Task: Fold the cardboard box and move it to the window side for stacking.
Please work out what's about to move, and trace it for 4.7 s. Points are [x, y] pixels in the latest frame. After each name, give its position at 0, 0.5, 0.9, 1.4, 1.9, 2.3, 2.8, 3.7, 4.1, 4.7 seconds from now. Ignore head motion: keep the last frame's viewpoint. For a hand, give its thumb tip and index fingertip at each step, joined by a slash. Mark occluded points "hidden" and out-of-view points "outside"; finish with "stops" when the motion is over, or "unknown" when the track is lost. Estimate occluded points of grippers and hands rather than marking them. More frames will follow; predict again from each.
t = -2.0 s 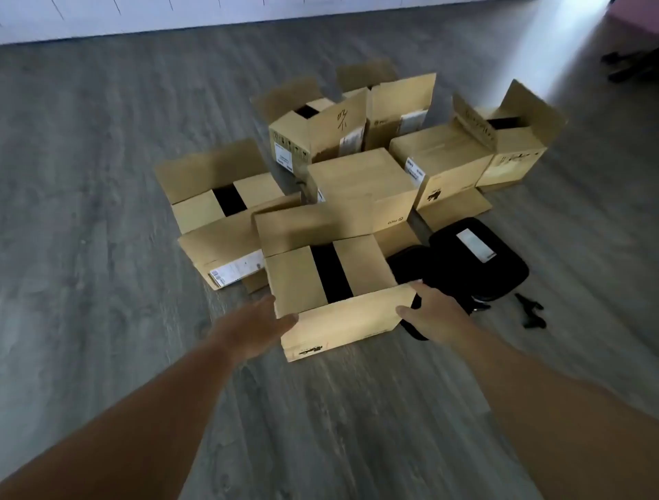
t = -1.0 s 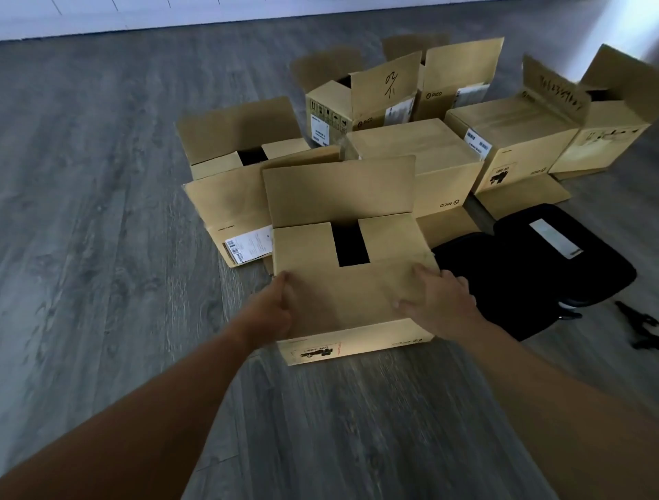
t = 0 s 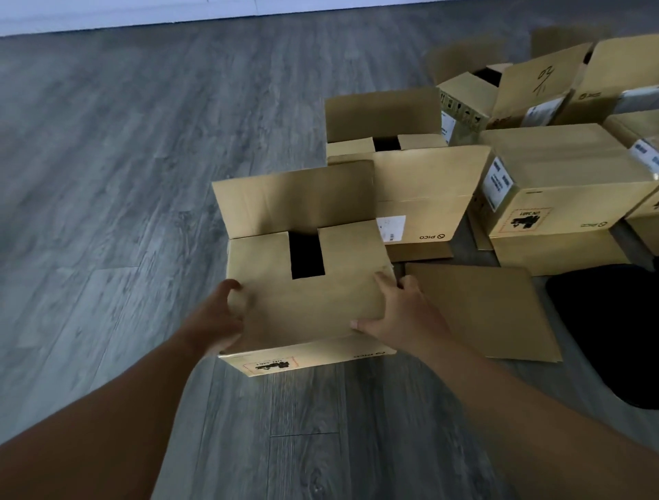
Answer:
brown cardboard box: [307, 289] [310, 289] [309, 289] [312, 291] [313, 294] [308, 285] [310, 288] [290, 287] [283, 281] [276, 284]
left hand: [233, 324]/[243, 284] [233, 274]/[234, 272] [230, 274]/[222, 282] [279, 338]/[284, 302] [307, 320]/[295, 312] [262, 270]/[263, 269] [281, 329]/[241, 312] [236, 359]/[218, 284] [307, 323]/[296, 261] [459, 315]/[453, 307]
right hand: [349, 322]/[375, 275] [361, 294]/[383, 256] [390, 245]/[394, 265] [361, 344]/[349, 319] [307, 346]/[325, 333] [338, 315]/[356, 261] [380, 307]/[398, 283] [343, 336]/[353, 300] [357, 314]/[363, 282] [502, 316]/[512, 307]

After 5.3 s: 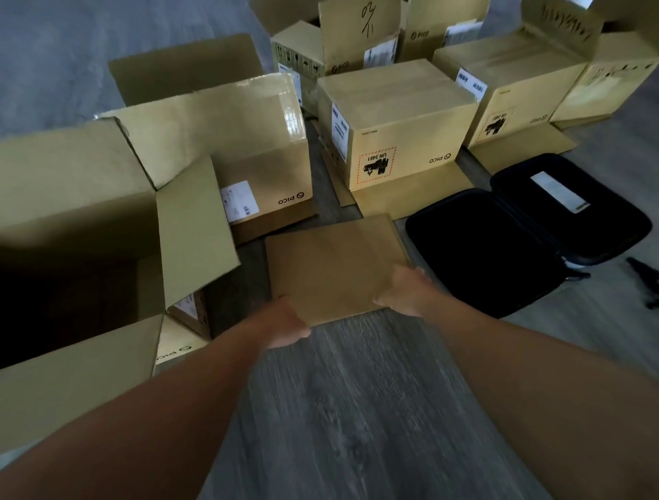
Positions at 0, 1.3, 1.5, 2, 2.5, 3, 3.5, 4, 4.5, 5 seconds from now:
brown cardboard box: [93, 289] [93, 289] [93, 289] [93, 289] [93, 289] [63, 304] [46, 312] [58, 308] [64, 302] [105, 324]
flat cardboard sheet: [336, 270] [360, 225] [364, 189] [213, 174] [12, 262] [43, 325] [43, 325] hidden hidden hidden
left hand: [305, 329]/[300, 325] [306, 271]/[298, 247] [303, 244]/[292, 219] [146, 259]/[116, 223] outside outside outside outside outside outside
right hand: [373, 301]/[387, 280] [402, 280]/[430, 237] [409, 252]/[440, 206] [269, 240]/[306, 188] [95, 315]/[128, 252] [125, 318]/[152, 291] [168, 310]/[193, 323] [184, 338]/[144, 280] [139, 297]/[157, 281] [172, 312]/[182, 284]

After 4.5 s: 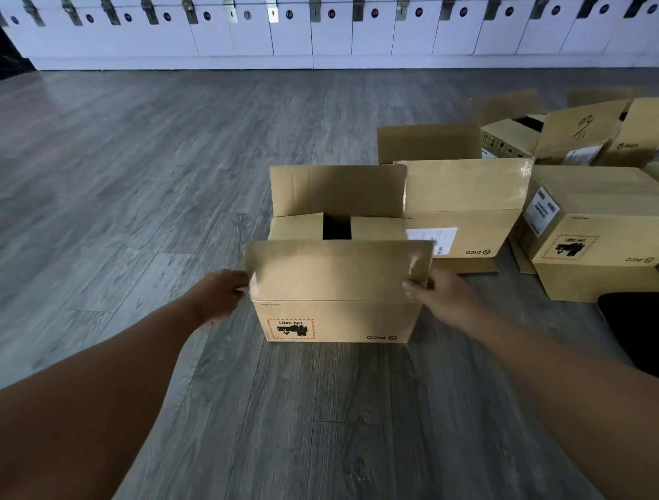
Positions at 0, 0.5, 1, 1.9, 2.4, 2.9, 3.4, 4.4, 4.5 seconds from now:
brown cardboard box: [336, 270] [351, 295] [389, 311] [407, 325] [403, 319] [376, 283] [348, 13] outside outside
left hand: [235, 289]/[253, 287] [290, 297]/[288, 268] [321, 315]/[324, 274] [343, 316]/[351, 258] [360, 304]/[349, 275] [338, 263]/[329, 254] outside outside outside
right hand: [403, 283]/[409, 277] [418, 302]/[423, 285] [450, 294]/[475, 270] [465, 325]/[482, 281] [452, 311]/[468, 287] [420, 269]/[437, 248] outside outside outside

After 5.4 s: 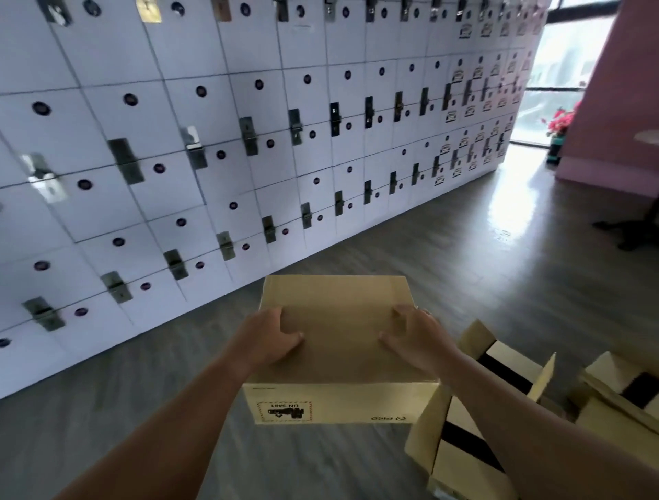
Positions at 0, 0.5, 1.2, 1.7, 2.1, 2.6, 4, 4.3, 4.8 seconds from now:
brown cardboard box: [338, 348] [361, 246] [429, 182] [461, 157] [484, 144] [510, 128] [540, 106] [542, 103] [552, 98]
left hand: [303, 331]/[286, 313] [342, 231]/[335, 224] [416, 171]/[411, 167] [451, 147]/[447, 145] [476, 136]/[472, 134] [501, 122]/[497, 121] [533, 103]/[529, 102] [537, 99]/[533, 99] [546, 94]/[542, 94]
right hand: [378, 333]/[393, 310] [390, 239]/[401, 235] [449, 177]/[458, 177] [479, 152]/[488, 150] [501, 138]/[509, 139] [524, 124]/[530, 124] [550, 103]/[557, 102] [553, 99]/[558, 99] [561, 95]/[565, 96]

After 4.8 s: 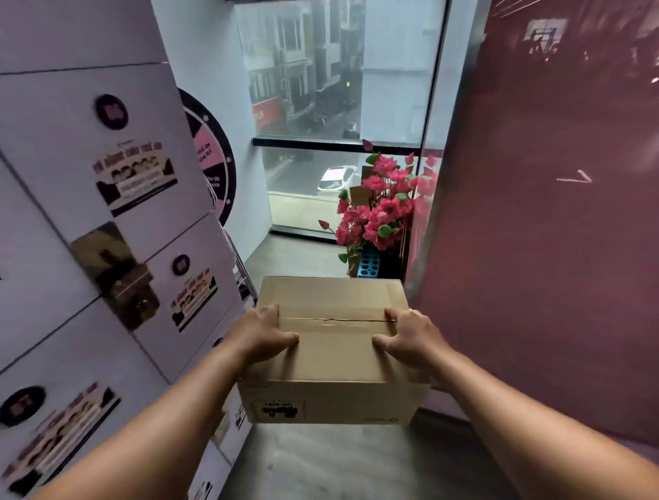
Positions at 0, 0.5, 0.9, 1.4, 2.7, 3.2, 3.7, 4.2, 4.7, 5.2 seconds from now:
brown cardboard box: [334, 348] [316, 254] [310, 210] [299, 176] [290, 201] [290, 231] [286, 234] [285, 228] [289, 222] [289, 222]
left hand: [300, 335]/[280, 324] [293, 240]/[281, 237] [290, 199]/[282, 197] [284, 170]/[277, 169] [277, 193]/[272, 191] [276, 226]/[274, 222] [272, 231]/[271, 227] [277, 221]/[273, 221] [297, 178]/[295, 181] [330, 140]/[331, 144]
right hand: [371, 337]/[383, 318] [340, 239]/[349, 232] [329, 196]/[335, 193] [316, 168]/[320, 165] [301, 194]/[304, 192] [300, 226]/[302, 226] [295, 230]/[299, 229] [298, 223]/[302, 222] [310, 182]/[318, 186] [342, 145]/[352, 151]

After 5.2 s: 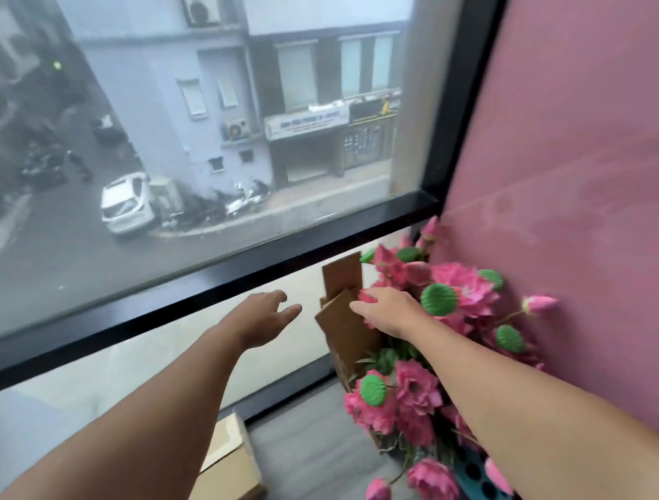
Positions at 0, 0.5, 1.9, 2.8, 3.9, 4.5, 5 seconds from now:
left hand: [299, 304]/[286, 298] [504, 305]/[485, 300] unknown
right hand: [351, 303]/[363, 294] [581, 327]/[585, 328] unknown

